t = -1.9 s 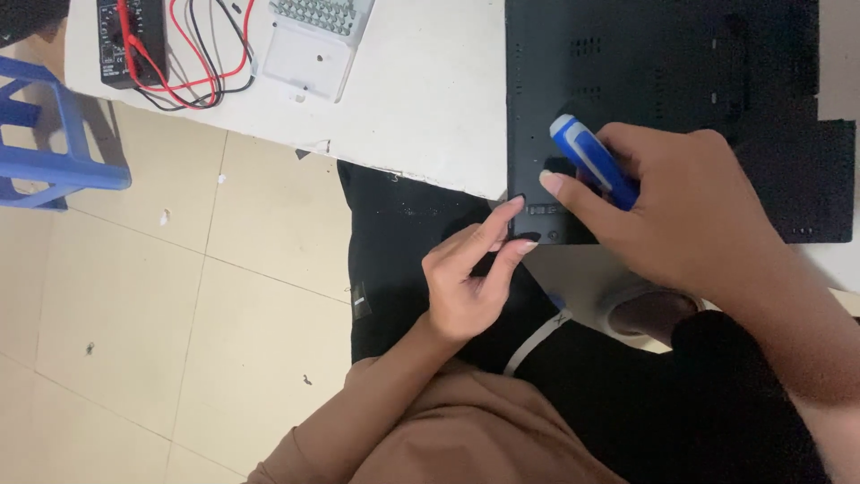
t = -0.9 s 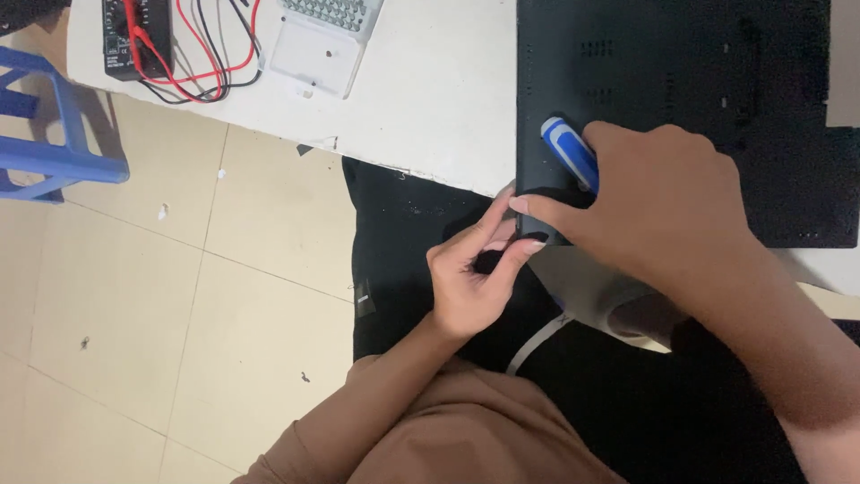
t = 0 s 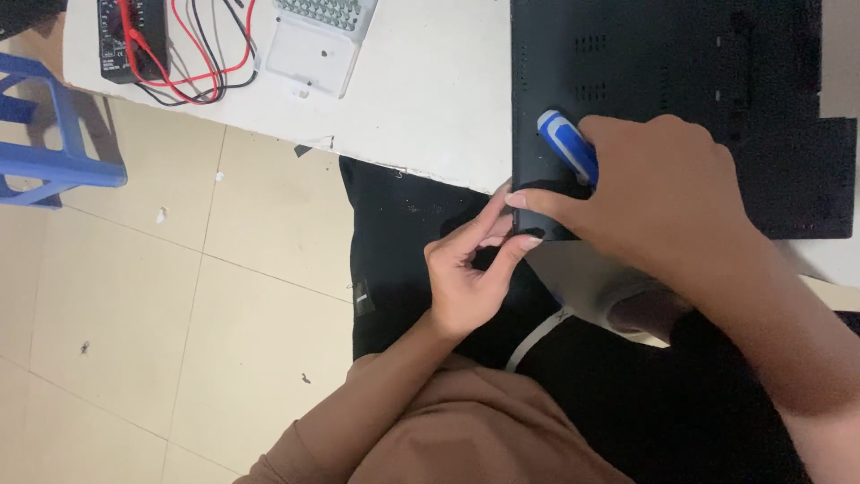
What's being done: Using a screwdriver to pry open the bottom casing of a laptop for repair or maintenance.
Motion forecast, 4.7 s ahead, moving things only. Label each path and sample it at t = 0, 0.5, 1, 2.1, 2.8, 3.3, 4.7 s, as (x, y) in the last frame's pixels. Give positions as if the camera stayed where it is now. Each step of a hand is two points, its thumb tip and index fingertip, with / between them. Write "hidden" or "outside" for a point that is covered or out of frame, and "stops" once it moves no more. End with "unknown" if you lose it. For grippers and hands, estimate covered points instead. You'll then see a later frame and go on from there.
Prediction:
blue-handled screwdriver: (586, 165) (593, 163) (585, 166) (587, 162) (736, 133) (676, 174) (624, 142)
left hand: (531, 239)/(503, 188) (531, 238)/(501, 185) (531, 238)/(488, 201) (530, 237)/(493, 204) (534, 238)/(487, 176) (536, 235)/(514, 192) (534, 233)/(519, 193)
right hand: (511, 195)/(600, 178) (527, 171)/(608, 191) (516, 197)/(602, 180) (518, 192)/(600, 181) (778, 56)/(715, 99) (703, 138)/(626, 195) (554, 171)/(609, 74)

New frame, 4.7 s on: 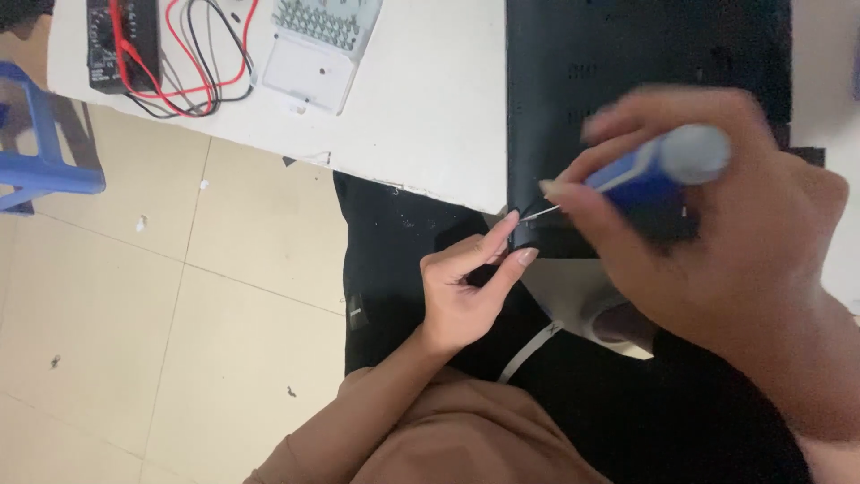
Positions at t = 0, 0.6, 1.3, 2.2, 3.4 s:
blue-handled screwdriver: (618, 177) (539, 190) (541, 197) (545, 207) (577, 163)
right hand: (552, 201)/(604, 114) (511, 188)/(636, 194) (581, 195)/(593, 184) (568, 225)/(562, 204) (526, 181)/(575, 120)

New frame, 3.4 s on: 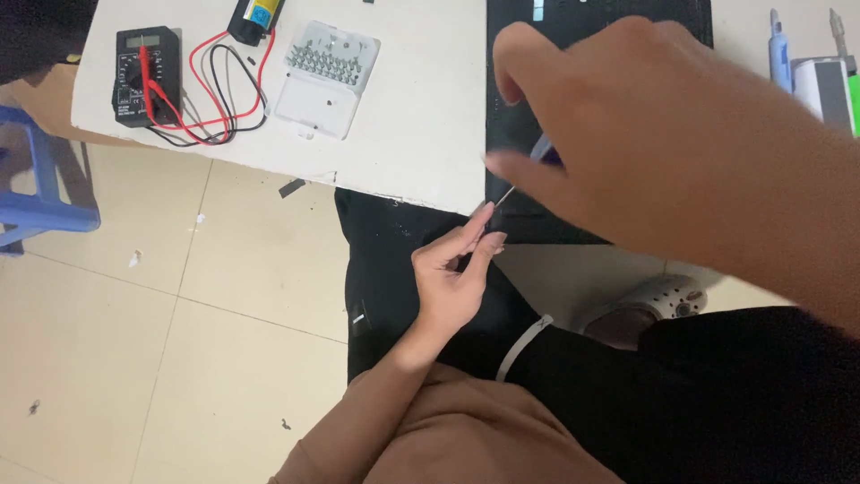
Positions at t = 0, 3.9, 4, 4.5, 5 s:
blue-handled screwdriver: (544, 151) (543, 194) (542, 198) (545, 193) (542, 204)
right hand: (506, 168)/(540, 118) (740, 230)/(724, 223) (602, 233)/(580, 231) (591, 199)/(581, 197) (584, 223)/(572, 228)

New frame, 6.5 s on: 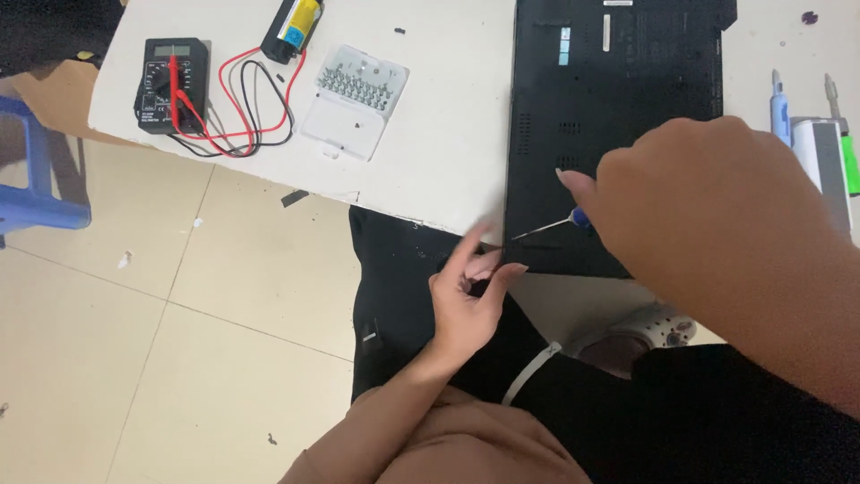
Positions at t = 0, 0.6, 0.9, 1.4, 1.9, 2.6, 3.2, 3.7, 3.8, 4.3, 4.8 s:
blue-handled screwdriver: (586, 215) (590, 217) (593, 223) (570, 233) (591, 238) (570, 234) (580, 232) (600, 216) (594, 219) (581, 220) (580, 236)
left hand: (517, 263)/(490, 217) (516, 263)/(513, 236) (517, 263)/(513, 236) (516, 265)/(512, 236) (518, 264)/(512, 237) (517, 261)/(503, 227) (516, 265)/(509, 236) stops
right hand: (580, 192)/(676, 243) (587, 237)/(620, 209) (576, 234)/(669, 257) (573, 276)/(609, 255) (571, 268)/(632, 224) (637, 251)/(629, 270) (637, 247)/(609, 241) (575, 255)/(636, 208) (598, 232)/(617, 217) (572, 230)/(632, 236) (593, 236)/(618, 248)

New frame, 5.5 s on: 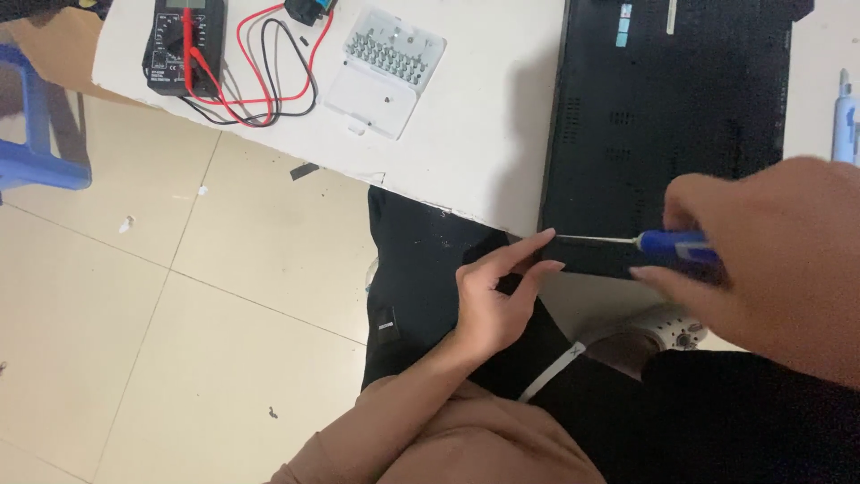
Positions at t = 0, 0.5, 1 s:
blue-handled screwdriver: (675, 245) (704, 240) (755, 235)
right hand: (627, 283)/(680, 237) (648, 239)/(726, 260) (733, 248)/(748, 223)

